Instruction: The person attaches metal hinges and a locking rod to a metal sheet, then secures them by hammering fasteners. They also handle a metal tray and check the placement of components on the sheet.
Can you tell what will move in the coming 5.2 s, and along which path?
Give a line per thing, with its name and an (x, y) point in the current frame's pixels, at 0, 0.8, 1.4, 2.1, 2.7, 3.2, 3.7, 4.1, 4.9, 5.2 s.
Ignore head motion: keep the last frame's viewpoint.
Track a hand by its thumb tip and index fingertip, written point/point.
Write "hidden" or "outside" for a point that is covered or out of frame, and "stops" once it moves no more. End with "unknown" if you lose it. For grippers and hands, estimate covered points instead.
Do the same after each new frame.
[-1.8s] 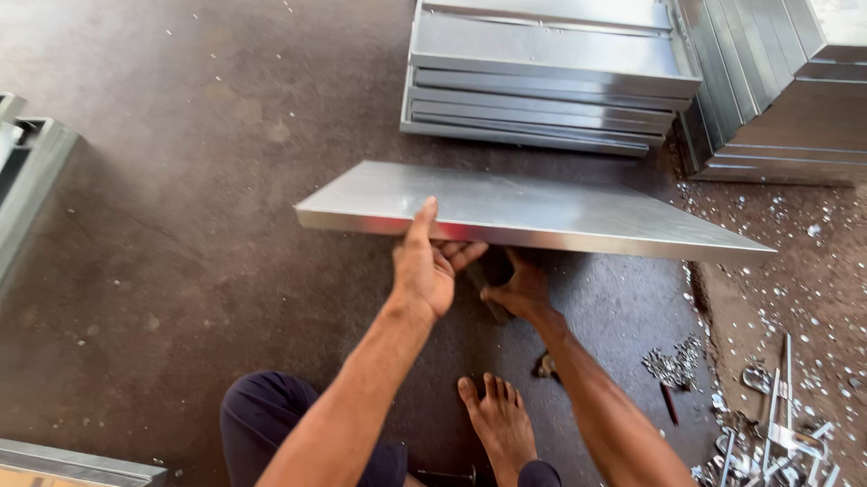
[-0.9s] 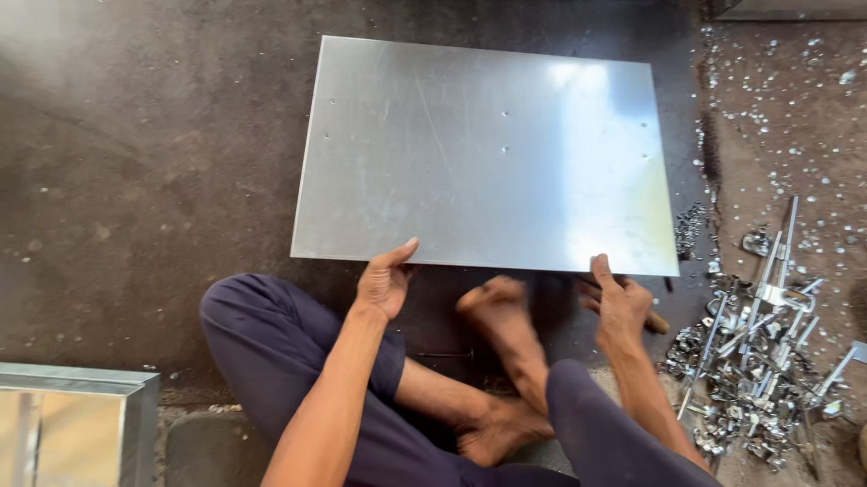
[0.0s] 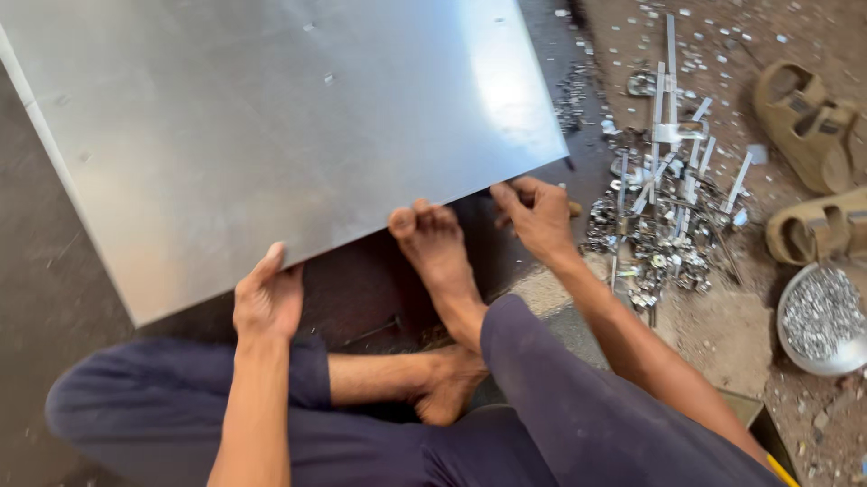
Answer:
wooden-handled ball-peen hammer: (569, 208) (583, 231) (590, 243) (574, 255) (556, 284) stops
locking rod with hasp: hidden hidden hidden hidden hidden hidden hidden (625, 99) (416, 134) (414, 237)
small metal rod guide bracket: hidden hidden hidden hidden hidden hidden hidden (277, 175) (309, 174) (378, 239)
small metal hasp staple: hidden (560, 189) (445, 199) (308, 210) stops
left hand: (273, 259)/(274, 250) (549, 199)/(554, 174) (516, 195)/(523, 184) (524, 203)/(514, 180) (524, 214)/(533, 195) (548, 196)/(546, 216) (466, 178)/(467, 165) (251, 181)/(239, 156) (319, 179)/(310, 162) (302, 154)/(306, 132)
right hand: (498, 195)/(499, 203) (561, 184)/(565, 168) (592, 290)/(588, 285) (582, 296)/(576, 292) (580, 271)/(592, 251) (592, 159)/(591, 151) (642, 153)/(642, 130) (548, 187)/(549, 178) (409, 161)/(404, 178) (417, 201)/(411, 211)

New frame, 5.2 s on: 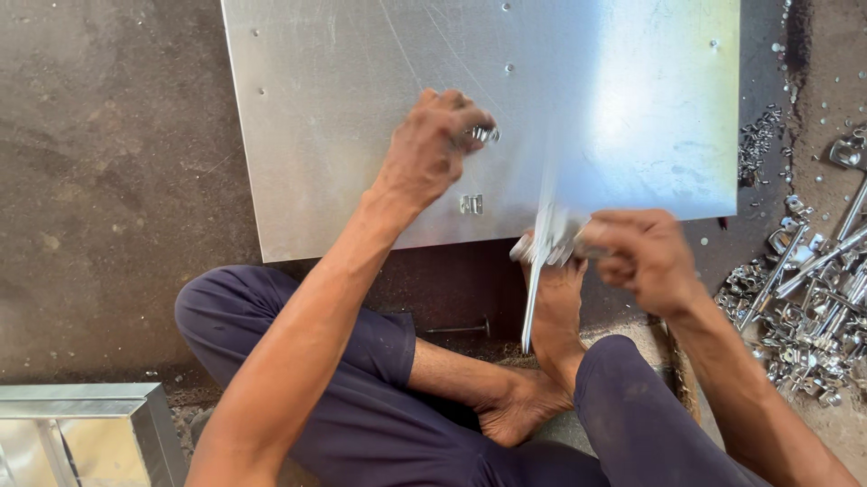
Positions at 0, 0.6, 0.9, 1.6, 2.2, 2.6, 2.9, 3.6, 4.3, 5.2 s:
locking rod with hasp: (545, 243) (509, 271) (515, 248) (517, 165) (489, 186) (492, 188) (491, 190) (490, 196) (481, 198) (478, 199)
small metal rod guide bracket: (482, 134) (493, 157) (520, 200) (526, 149) (485, 165) (491, 165) (489, 116) (487, 124) stops
small metal rod guide bracket: (531, 252) (512, 296) (507, 266) (491, 182) (492, 210) (495, 223) stops
dark red marking pen: (722, 223) (722, 223) (722, 223) (722, 223) (722, 223) (722, 223) (722, 223) (786, 232) (518, 229) (543, 147)
left hand: (484, 138)/(497, 116) (472, 150)/(496, 147) (489, 186)/(513, 147) (478, 266)/(476, 253) (480, 223)/(476, 205) (496, 171)/(472, 158) (486, 110)/(463, 95) (492, 221)/(484, 95) (489, 219)/(476, 97) (486, 217)/(479, 99)
right hand: (590, 226)/(574, 232) (556, 267)/(547, 283) (567, 247)/(550, 261) (544, 201)/(526, 180) (529, 217)/(513, 181) (544, 211)/(515, 180) (542, 215)/(518, 184) (769, 214)/(798, 201) (505, 235)/(505, 220) (516, 150)/(517, 150)

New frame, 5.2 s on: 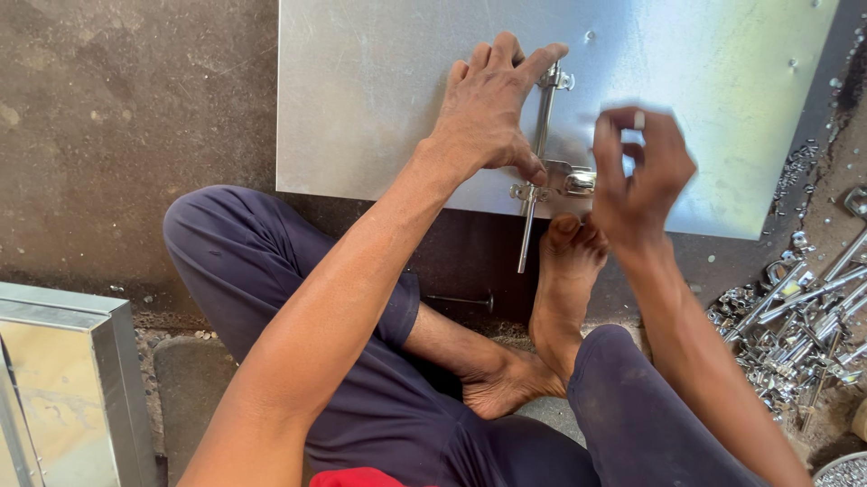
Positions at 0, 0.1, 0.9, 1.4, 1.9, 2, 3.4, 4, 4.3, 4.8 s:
large metal sheet tray: (549, 61) (549, 61) (549, 61) (549, 61) (549, 61) (549, 61) (549, 61) (549, 61) (549, 61) (613, 5)
locking rod with hasp: (539, 165) (538, 168) (536, 163) (540, 167) (557, 177) (557, 175) (557, 175) (467, 251) (453, 257) (433, 273)
small metal rod guide bracket: (528, 193) (528, 193) (528, 193) (528, 193) (528, 193) (528, 193) hidden (527, 248) (520, 263) (528, 265)
small metal hasp staple: hidden hidden hidden hidden hidden hidden (597, 186) (628, 198) (677, 270) (706, 303)
dark red marking pen: (629, 123) (602, 89) (567, 70) (665, 96) (653, 217) (651, 210) (640, 198) (643, 220) (682, 284) (637, 286)
left hand: (530, 186)/(560, 51) (532, 186)/(563, 53) (529, 183)/(562, 53) (534, 191)/(564, 57) (555, 183)/(557, 88) (562, 167)/(550, 110) (564, 207)/(575, 174) (467, 269)/(519, 242) (488, 271)/(510, 241) (422, 128)/(433, 147)
right hand: (603, 119)/(602, 120) (602, 86)/(600, 82) (562, 78)/(561, 70) (646, 95)/(639, 92) (647, 183)/(622, 196) (616, 213)/(597, 206) (613, 211)/(628, 200) (599, 206)/(609, 196) (650, 259)/(666, 255) (815, 192)/(794, 205)

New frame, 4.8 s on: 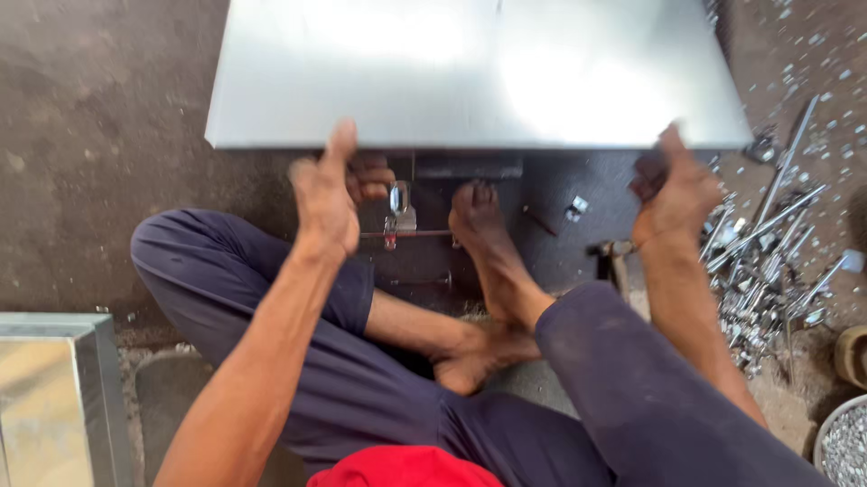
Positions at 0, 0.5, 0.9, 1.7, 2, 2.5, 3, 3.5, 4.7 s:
large metal sheet tray: (474, 47) (463, 72) (462, 86) (466, 94) stops
wooden-handled ball-peen hammer: (618, 273) (618, 273) (618, 273) (617, 302) (581, 265) (594, 253) (605, 272) (590, 250) (600, 226)
flat-headed steel punch: (423, 281) (423, 281) (423, 281) (461, 188) (460, 184) (457, 174) (461, 189) (483, 184) (516, 156)
left hand: (346, 144)/(364, 162) (371, 202)/(384, 212) (382, 231)/(388, 235) (458, 198)/(462, 183) (457, 193)/(465, 175) (459, 189)/(463, 176) (460, 197)/(464, 185) (487, 195)/(489, 179) (514, 171)/(515, 159)
right hand: (663, 144)/(656, 159) (612, 195)/(612, 199) (617, 208)/(613, 215) (458, 256)/(441, 225) (452, 240)/(442, 214) (613, 307)/(607, 309) (625, 323)/(616, 328) (615, 309)/(623, 330) (614, 292)/(613, 314)

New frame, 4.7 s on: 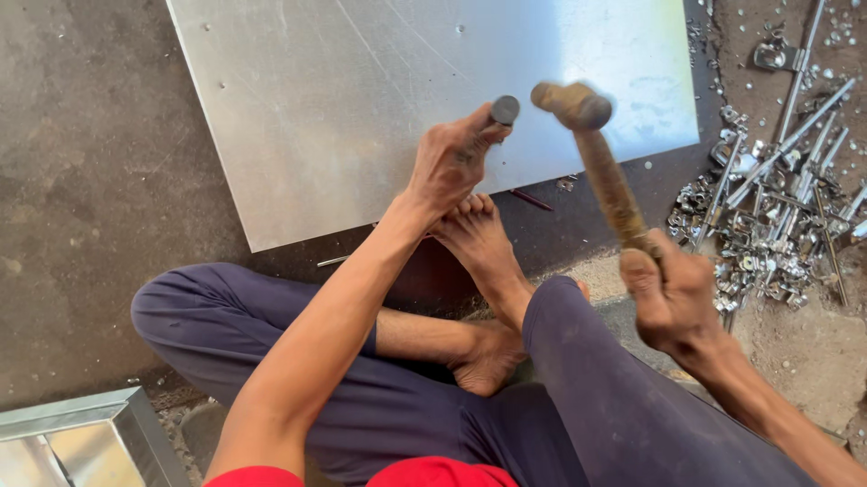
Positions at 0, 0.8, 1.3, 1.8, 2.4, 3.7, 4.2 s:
large metal sheet tray: (433, 54) (433, 54) (433, 54) (433, 54) (424, 31) outside outside
wooden-handled ball-peen hammer: (610, 183) (594, 193) (647, 218) (655, 232) (692, 48) (499, 94) (567, 60)
flat-headed steel punch: (500, 118) (488, 125) (512, 140) (506, 135) (180, 145) (425, 62) (431, 63)
left hand: (502, 134)/(501, 119) (499, 132)/(506, 112) (513, 156)/(516, 137) (501, 152)/(505, 140) (202, 161)/(204, 161) (423, 73)/(419, 62) (419, 64)/(424, 48)
right hand: (631, 260)/(633, 282) (637, 262)/(645, 292) (680, 291)/(679, 313) (663, 297)/(654, 305) (638, 142)/(672, 134) (553, 149)/(566, 179) (566, 151)/(564, 184)

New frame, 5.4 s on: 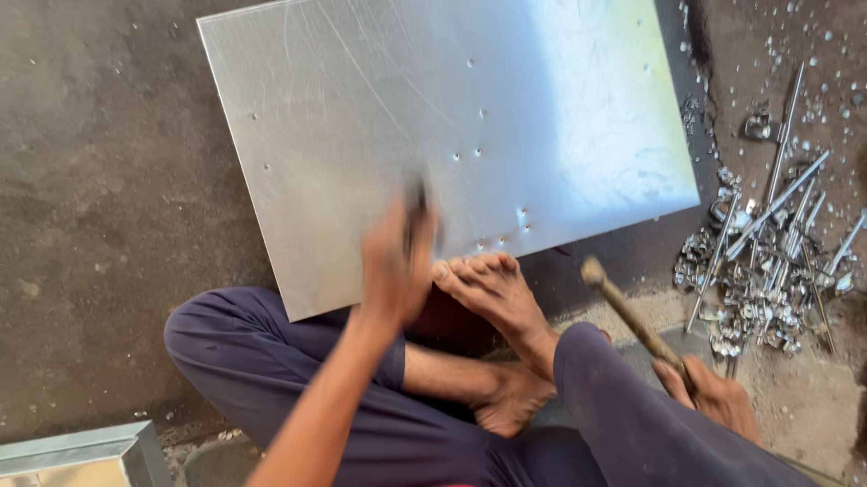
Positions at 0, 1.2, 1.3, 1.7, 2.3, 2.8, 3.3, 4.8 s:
wooden-handled ball-peen hammer: (634, 322) (611, 329) stops
small metal rod guide bracket: hidden hidden (391, 306) (332, 304) (432, 239) (451, 243) (446, 252) (465, 183)
flat-headed steel punch: (415, 210) (460, 344) stops
small metal rivet: hidden hidden hidden (621, 207) (472, 244) (464, 253) (447, 262) hidden
left hand: (427, 215)/(429, 210) (399, 318)/(398, 295) (398, 313)/(399, 294) (335, 310)/(327, 289) (433, 252)/(439, 240) (458, 265)/(460, 247) (444, 271)/(444, 256) (448, 183)/(444, 180)
right hand: (656, 363)/(672, 383) (656, 183)/(668, 179) (655, 185)/(664, 184) (623, 205)/(625, 198) (478, 252)/(473, 236) (470, 264)/(468, 247) (481, 225)/(487, 213) (481, 177)/(482, 167)

